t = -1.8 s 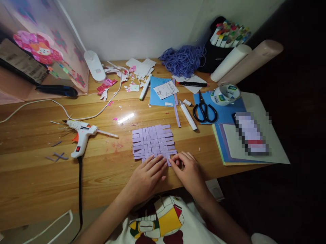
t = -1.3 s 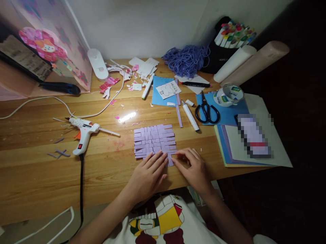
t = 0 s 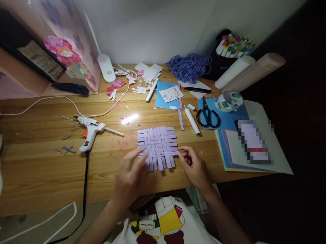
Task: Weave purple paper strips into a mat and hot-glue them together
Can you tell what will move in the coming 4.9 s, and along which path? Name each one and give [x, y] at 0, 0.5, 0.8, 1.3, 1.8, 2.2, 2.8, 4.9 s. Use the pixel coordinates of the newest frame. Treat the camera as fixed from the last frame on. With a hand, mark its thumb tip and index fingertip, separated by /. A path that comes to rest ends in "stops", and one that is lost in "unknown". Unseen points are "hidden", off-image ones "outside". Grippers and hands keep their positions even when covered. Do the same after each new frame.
white hot glue gun: [92, 129] [91, 127] [200, 166] [221, 186] [197, 179] [196, 178] [196, 177] [195, 164]
left hand: [143, 164]/[148, 152] [95, 142]/[91, 144] [191, 192]/[191, 189] [176, 153]/[172, 154] [167, 151]/[165, 156] stops
right hand: [180, 154]/[179, 151] [165, 182]/[160, 185] [188, 177]/[179, 166] [204, 186]/[195, 192] [191, 186]/[183, 184] [189, 184]/[184, 186] [189, 183]/[188, 193] [187, 171]/[182, 164]

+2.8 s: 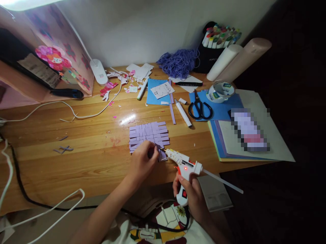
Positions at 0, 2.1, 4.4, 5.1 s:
white hot glue gun: [185, 167] [184, 156] hidden [75, 139]
left hand: [156, 148]/[156, 151] [156, 146]/[157, 149] [163, 164]/[166, 153] [82, 159]/[82, 154]
right hand: [178, 174]/[178, 184] [177, 162]/[173, 157] unknown

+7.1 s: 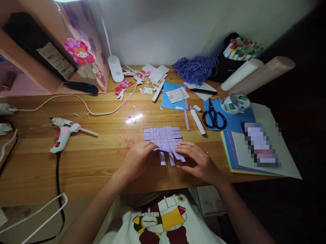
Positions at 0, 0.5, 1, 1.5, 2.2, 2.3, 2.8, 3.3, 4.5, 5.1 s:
left hand: [154, 150]/[160, 150] [153, 143]/[155, 147] [153, 142]/[154, 147] [154, 141]/[156, 146] [154, 147]/[156, 150] [155, 149]/[157, 151] [154, 155]/[158, 153] [155, 157]/[159, 153] [84, 156]/[59, 151] [154, 176]/[163, 165]
right hand: [179, 164]/[175, 149] [181, 142]/[179, 142] [178, 139]/[177, 140] [185, 150]/[183, 148] [177, 148]/[172, 149] [179, 151]/[171, 150] [181, 155]/[172, 151] [181, 153]/[170, 150] [183, 156]/[174, 152] [169, 165]/[161, 160]

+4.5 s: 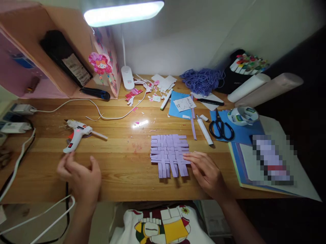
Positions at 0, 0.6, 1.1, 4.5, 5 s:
left hand: [95, 157]/[73, 151] [161, 184]/[170, 173] [162, 184]/[171, 174] unknown
right hand: [192, 165]/[183, 160] [176, 173]/[168, 167] [176, 173]/[168, 168] unknown

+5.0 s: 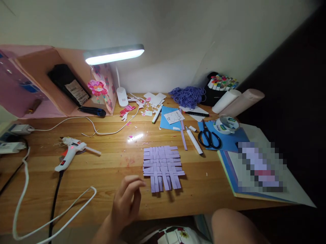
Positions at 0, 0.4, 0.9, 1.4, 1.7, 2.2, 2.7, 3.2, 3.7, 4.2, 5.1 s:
purple woven paper mat: [162, 167] [163, 167] [163, 167] [163, 168] [164, 167] [164, 167] [164, 166] [165, 162] [163, 147] [163, 139] [164, 142]
left hand: [137, 187]/[145, 185] [140, 166]/[142, 161] [144, 164]/[140, 159] [147, 166]/[144, 159] [140, 168]/[138, 161] [149, 161]/[136, 155] [155, 160]/[140, 151] [150, 158]/[141, 151] [149, 149]/[151, 145] [152, 147]/[154, 144] [157, 147]/[155, 145]

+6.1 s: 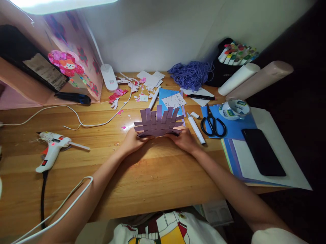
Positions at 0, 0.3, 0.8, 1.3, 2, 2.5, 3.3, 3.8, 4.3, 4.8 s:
purple woven paper mat: [158, 123] [159, 125] [161, 143] [162, 160] stops
left hand: [153, 136]/[155, 132] [154, 137]/[156, 134] [151, 143]/[156, 139] [146, 148]/[158, 141] [173, 157]/[181, 146] [170, 155]/[181, 147] [170, 156]/[180, 147] [170, 156]/[180, 147] [172, 156]/[179, 150] [171, 131]/[171, 132]
right hand: [165, 134]/[163, 134] [165, 134]/[163, 131] [179, 139]/[171, 137] [251, 144]/[260, 137] [175, 134]/[172, 134] [173, 131]/[171, 134] [172, 129]/[172, 133] [171, 129]/[173, 132] [171, 128]/[171, 132] [180, 125]/[178, 129]

